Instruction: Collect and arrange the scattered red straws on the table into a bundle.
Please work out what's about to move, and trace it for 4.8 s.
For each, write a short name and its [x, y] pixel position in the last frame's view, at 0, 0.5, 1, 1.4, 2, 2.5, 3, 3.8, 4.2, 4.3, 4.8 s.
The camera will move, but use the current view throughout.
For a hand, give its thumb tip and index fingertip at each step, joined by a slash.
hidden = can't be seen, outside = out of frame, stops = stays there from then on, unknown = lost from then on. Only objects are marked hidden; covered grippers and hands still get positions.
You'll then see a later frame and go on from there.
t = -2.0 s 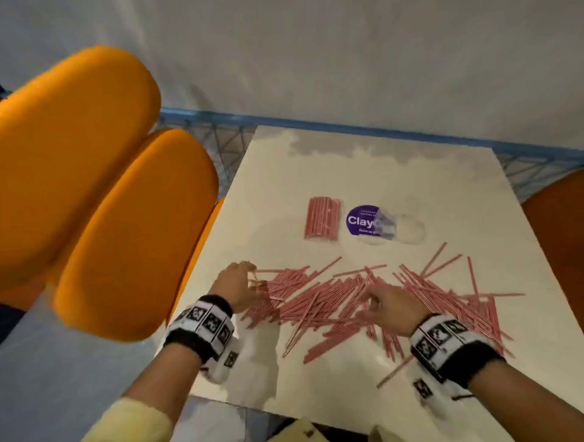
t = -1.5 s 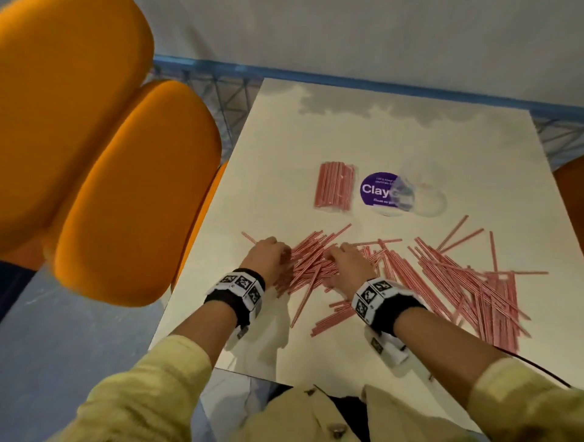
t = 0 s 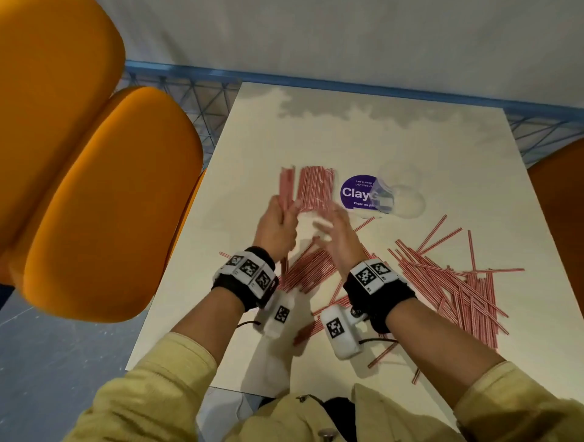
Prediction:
bundle of red straws: [287, 208] [283, 198] [301, 196] [318, 203] [362, 155] [388, 183] [390, 178] stops
bundle of red straws: [310, 269] [310, 269] [310, 269] [310, 269] [310, 269] [310, 269] [310, 269] [313, 267] [336, 275] [337, 274] [339, 264]
left hand: [300, 200]/[298, 209] [287, 190]/[295, 196] [305, 180]/[289, 170] [302, 166]/[310, 171] [356, 113]/[347, 116] [388, 153]/[396, 150] [322, 198]/[312, 181] [286, 261]/[284, 257] [343, 304]/[318, 266] [339, 295]/[320, 267] [336, 273]/[328, 259]
right hand: [331, 205]/[326, 200] [292, 230]/[294, 223] [310, 222]/[309, 219] [321, 220]/[315, 216] [421, 171]/[433, 165] [417, 184]/[417, 186] [390, 207]/[393, 213] [342, 303]/[341, 275] [343, 293]/[352, 258] [341, 288]/[352, 255] [345, 276]/[339, 274]

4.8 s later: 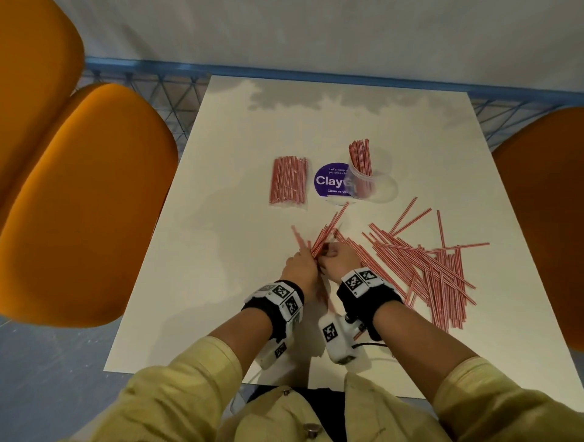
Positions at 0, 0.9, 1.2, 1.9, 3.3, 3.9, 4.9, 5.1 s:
bundle of red straws: [317, 251] [314, 235] [299, 220] [289, 194] [312, 198] [348, 143] hidden hidden
left hand: [312, 259]/[304, 246] [328, 236]/[316, 234] [308, 208]/[307, 213] [299, 198]/[308, 202] [304, 165]/[304, 158] [332, 105]/[327, 102] [342, 149]/[329, 131] [332, 221]/[320, 193]
right hand: [321, 262]/[316, 259] [331, 192]/[336, 180] [321, 192]/[334, 176] [292, 228]/[294, 206] [311, 221]/[311, 223] [359, 160]/[362, 151] [393, 176]/[391, 176] [373, 215]/[380, 212]

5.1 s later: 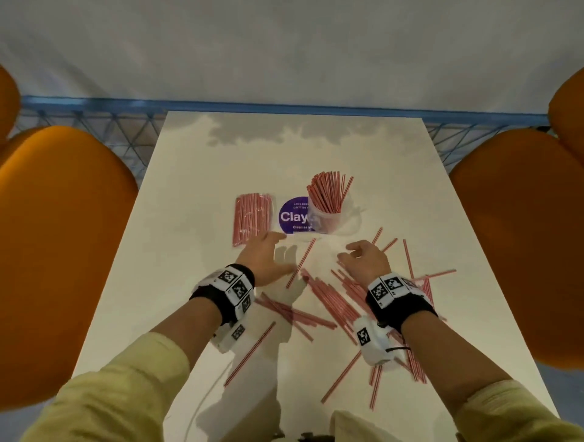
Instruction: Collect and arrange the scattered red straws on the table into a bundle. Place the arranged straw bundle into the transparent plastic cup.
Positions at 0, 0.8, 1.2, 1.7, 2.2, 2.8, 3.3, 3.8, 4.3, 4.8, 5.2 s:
bundle of red straws: [336, 303] [329, 301] [331, 293] [320, 307] [311, 299] [307, 286] [309, 298] [300, 299] [269, 262] [275, 252] [291, 244]
left hand: [297, 265]/[284, 233] [268, 318]/[269, 309] [272, 314]/[267, 306] [294, 305]/[283, 298] [312, 289]/[300, 301] [316, 276]/[306, 284] [324, 291]/[316, 298] [319, 272]/[315, 275] [263, 237]/[269, 238] [276, 232]/[269, 224] [284, 204]/[287, 209]
right hand: [339, 253]/[347, 248] [336, 308]/[352, 281] [337, 311]/[343, 290] [320, 305]/[334, 289] [318, 297]/[318, 287] [320, 297]/[309, 284] [326, 226]/[319, 226] [302, 236]/[288, 233] [272, 299]/[274, 286] [282, 272]/[277, 273] [287, 265]/[292, 271]

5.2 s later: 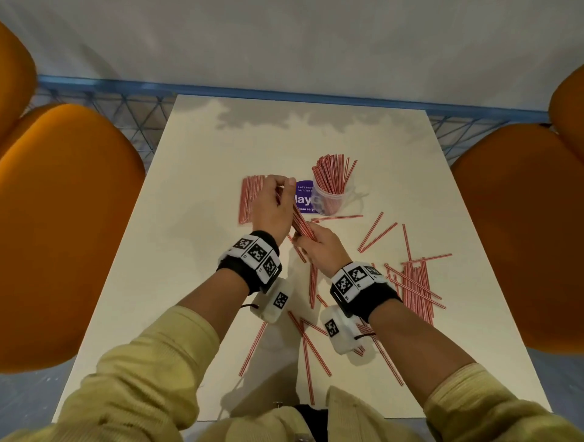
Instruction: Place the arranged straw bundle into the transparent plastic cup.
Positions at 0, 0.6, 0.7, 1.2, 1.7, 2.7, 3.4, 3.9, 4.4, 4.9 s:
bundle of red straws: [297, 217] [315, 158] [321, 160] [332, 175] hidden hidden hidden hidden hidden hidden
bundle of red straws: [313, 284] [313, 284] [313, 284] [313, 284] [313, 284] [313, 284] [309, 262] stops
left hand: [291, 178]/[294, 184] [297, 123]/[294, 127] [308, 121]/[304, 127] [329, 163]/[320, 147] [298, 232]/[301, 215] [245, 272]/[251, 259] [254, 286]/[254, 277] [281, 250]/[284, 248] [303, 267]/[303, 274] [298, 265]/[294, 261]
right hand: [292, 238]/[297, 242] [351, 184]/[365, 175] [349, 183]/[366, 171] [340, 186]/[346, 168] [338, 230]/[340, 209] [338, 278]/[334, 265] [311, 276]/[314, 258] [312, 279]/[318, 260] [313, 265]/[305, 269] [303, 257]/[303, 261]

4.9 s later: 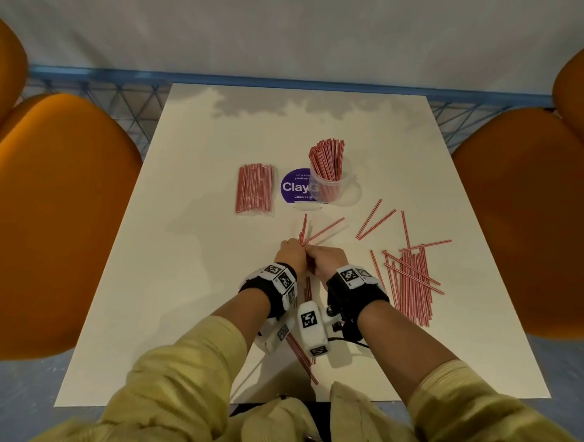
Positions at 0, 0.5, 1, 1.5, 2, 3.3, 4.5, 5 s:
bundle of red straws: [304, 252] [264, 254] [272, 283] [311, 257] [305, 269] [329, 264] [283, 224] [293, 216]
left hand: [295, 252]/[291, 249] [259, 263]/[266, 261] [267, 301]/[258, 295] [325, 264]/[310, 263] [307, 278]/[293, 279] [335, 256]/[326, 267] [284, 202]/[291, 210] [303, 218]/[314, 223]
right hand: [300, 244]/[300, 249] [282, 333]/[311, 270] [333, 270]/[347, 251] [351, 275]/[390, 254] [354, 312]/[377, 264] [339, 280]/[333, 270] [301, 254]/[292, 257] [296, 237]/[293, 223]

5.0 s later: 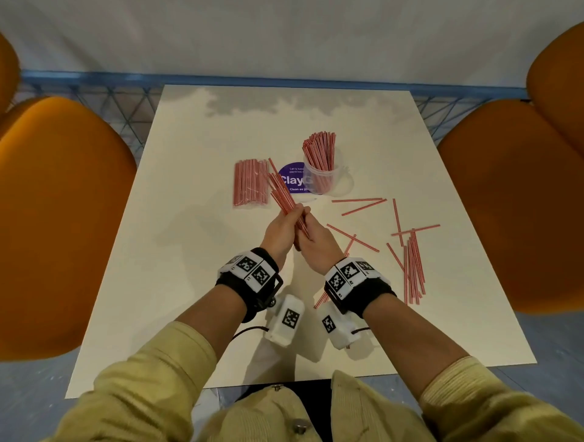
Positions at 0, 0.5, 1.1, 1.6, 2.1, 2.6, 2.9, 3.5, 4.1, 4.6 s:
bundle of red straws: [291, 204] [286, 205] [288, 188] [302, 131] [323, 151] hidden hidden hidden hidden hidden
bundle of red straws: [413, 268] [413, 268] [413, 268] [413, 268] [413, 268] [413, 268] [413, 276] [364, 284] [336, 266] [333, 263]
left hand: [300, 205]/[311, 210] [259, 157]/[274, 159] [274, 159]/[278, 156] [287, 101]/[282, 98] [312, 140]/[308, 126] [326, 191]/[304, 174] [358, 292]/[333, 246] [337, 263]/[327, 246] [339, 264]/[335, 260] [328, 269]/[326, 260]
right hand: [294, 224]/[291, 211] [286, 227]/[287, 232] [291, 212]/[295, 211] [332, 149]/[343, 146] [337, 163]/[345, 156] [388, 198]/[401, 202] [393, 236]/[424, 238] [366, 255]/[376, 247] [343, 259]/[342, 260] [333, 259]/[330, 263]

